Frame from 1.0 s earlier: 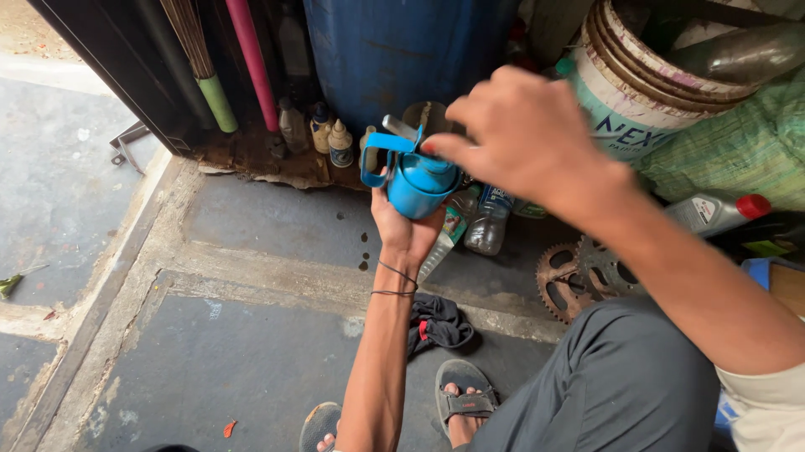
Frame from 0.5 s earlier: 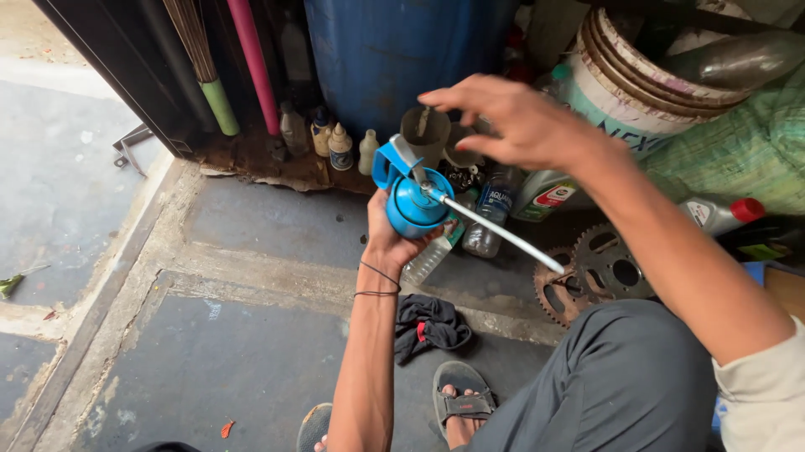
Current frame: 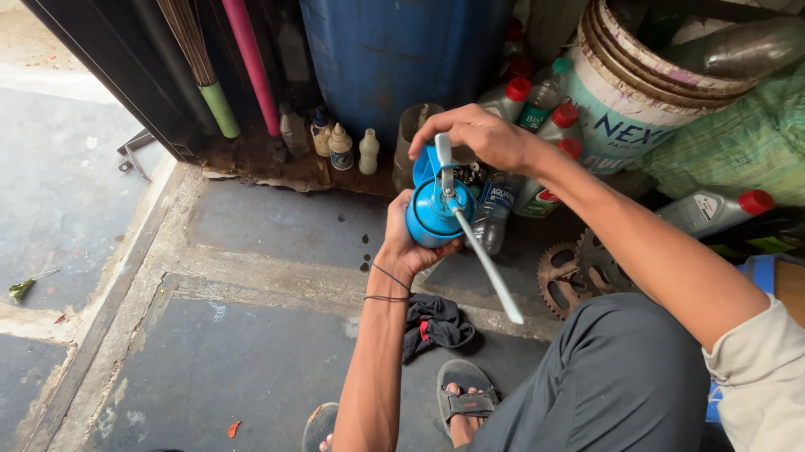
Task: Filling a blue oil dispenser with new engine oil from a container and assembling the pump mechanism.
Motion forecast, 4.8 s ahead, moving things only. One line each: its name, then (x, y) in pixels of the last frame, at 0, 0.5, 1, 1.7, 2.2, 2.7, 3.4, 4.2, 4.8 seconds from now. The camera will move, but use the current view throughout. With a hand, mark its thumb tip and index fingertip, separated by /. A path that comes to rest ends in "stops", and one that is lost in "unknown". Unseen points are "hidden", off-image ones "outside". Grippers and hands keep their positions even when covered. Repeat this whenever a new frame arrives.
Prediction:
blue pump oil can with spout: (438, 211) (378, 189) (384, 184) (406, 208) (412, 201) (467, 219) (452, 180) (419, 166) (397, 169)
left hand: (418, 187)/(452, 196) (354, 182)/(387, 176) (356, 181)/(384, 174) (380, 189)/(405, 178) (366, 171)/(423, 178) (448, 190)/(491, 204) (415, 172)/(437, 162) (450, 180)/(414, 149) (434, 179)/(403, 150)
right hand: (448, 137)/(418, 157) (446, 181)/(432, 168) (403, 207)/(420, 193) (377, 195)/(394, 178) (434, 127)/(413, 139) (436, 96)/(439, 171) (465, 82)/(474, 123) (451, 87)/(462, 135) (424, 103)/(417, 138)

